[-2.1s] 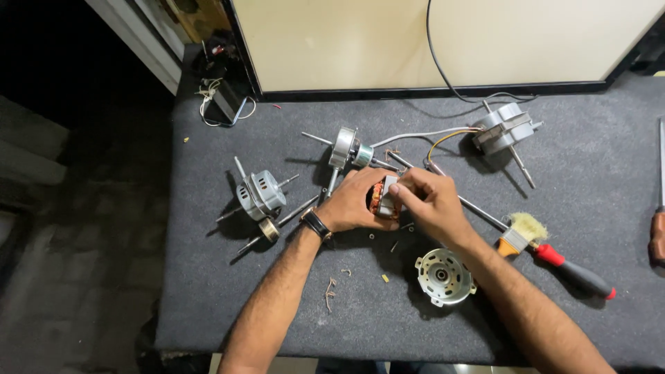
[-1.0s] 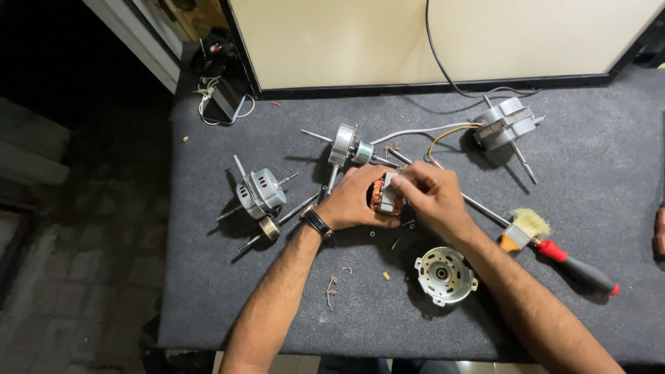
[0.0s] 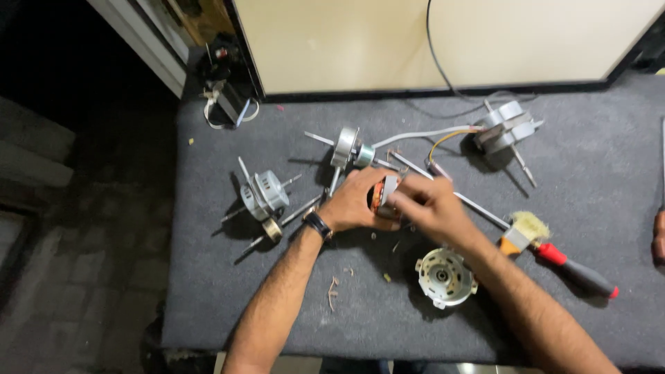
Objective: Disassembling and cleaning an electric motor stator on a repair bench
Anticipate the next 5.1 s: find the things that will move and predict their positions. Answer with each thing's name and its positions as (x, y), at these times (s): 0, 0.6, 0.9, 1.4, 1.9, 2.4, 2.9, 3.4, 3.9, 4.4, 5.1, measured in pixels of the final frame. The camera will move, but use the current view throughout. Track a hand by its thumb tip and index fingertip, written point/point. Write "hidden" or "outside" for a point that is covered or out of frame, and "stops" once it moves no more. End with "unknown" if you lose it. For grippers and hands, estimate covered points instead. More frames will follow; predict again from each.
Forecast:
small piece of sandpaper: (395, 192) (412, 175) (407, 178) (403, 184) (400, 188) (404, 184) (407, 179) (404, 188) (408, 181) stops
right hand: (389, 197)/(397, 206) (402, 180)/(409, 178) (400, 182)/(405, 179) (395, 186)/(399, 187) (392, 191)/(395, 191) (398, 187)/(400, 188) (398, 189)/(403, 191) (394, 195)/(397, 194) (400, 189)/(402, 185) (402, 187)/(404, 181) (401, 183)/(401, 181)

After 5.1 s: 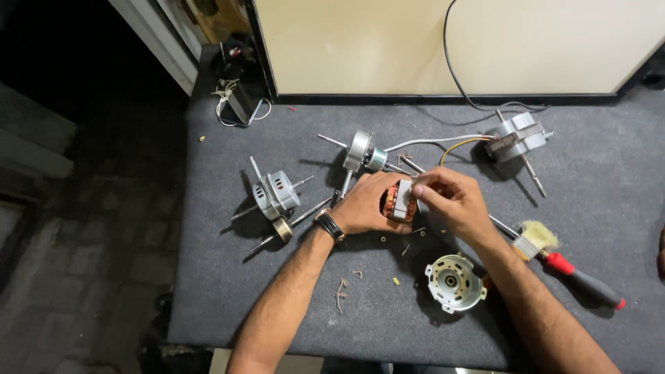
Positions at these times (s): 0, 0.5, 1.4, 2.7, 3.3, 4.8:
small piece of sandpaper: (421, 184) (418, 186) (422, 183) (425, 178) (410, 193) (418, 182)

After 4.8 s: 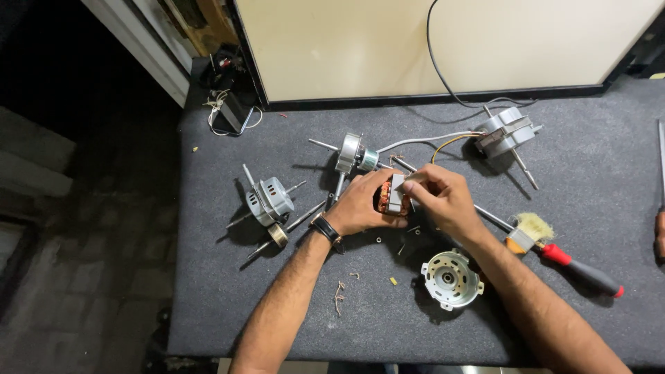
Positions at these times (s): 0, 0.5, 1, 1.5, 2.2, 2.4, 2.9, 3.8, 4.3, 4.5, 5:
small piece of sandpaper: (409, 181) (407, 182) (406, 185) (443, 162) (440, 163) (444, 159) (422, 174) (411, 184) (412, 182) (415, 175) (412, 175)
left hand: (408, 227)/(404, 174) (408, 227)/(404, 174) (407, 227)/(405, 174) (407, 227)/(406, 171) (398, 184)/(407, 185) (414, 219)/(410, 172) (414, 227)/(407, 170) (407, 218)/(387, 166) stops
right hand: (404, 182)/(406, 188) (403, 184)/(406, 187) (402, 188)/(407, 188) (429, 168)/(436, 171) (429, 165)/(431, 166) (435, 161)/(437, 159) (417, 178)/(419, 177) (398, 191)/(403, 194) (401, 189)/(405, 194) (405, 181)/(408, 185) (403, 182)/(404, 185)

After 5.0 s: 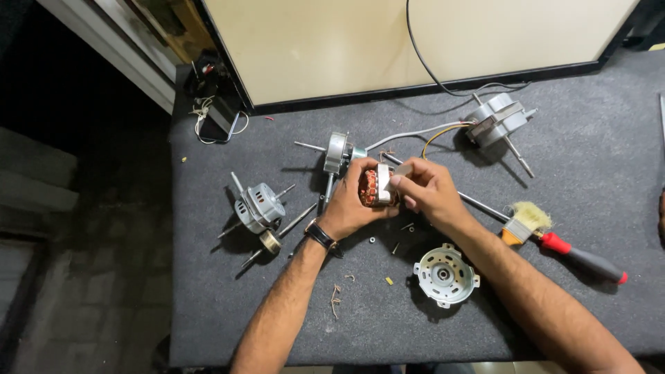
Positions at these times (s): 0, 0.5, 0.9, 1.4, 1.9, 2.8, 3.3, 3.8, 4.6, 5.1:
small piece of sandpaper: (401, 171) (401, 173) (395, 187) (396, 185) (397, 183) (395, 178) (394, 180) (396, 180) (406, 176) (399, 173)

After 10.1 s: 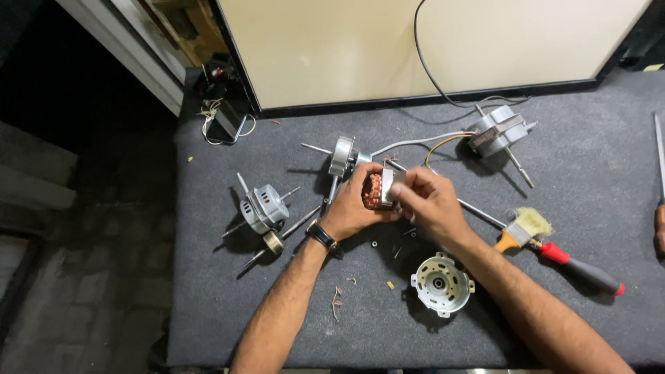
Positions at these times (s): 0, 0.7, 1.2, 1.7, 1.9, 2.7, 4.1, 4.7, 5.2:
small piece of sandpaper: (398, 180) (404, 178) (411, 165) (412, 162) (411, 161) (410, 167) (410, 167) (409, 166) (405, 173)
right hand: (392, 189)/(400, 192) (398, 186)/(405, 190) (405, 172)/(412, 178) (404, 168)/(411, 175) (404, 167)/(411, 174) (401, 174)/(409, 182) (401, 172)/(407, 179) (400, 169)/(407, 178) (397, 178)/(404, 187)

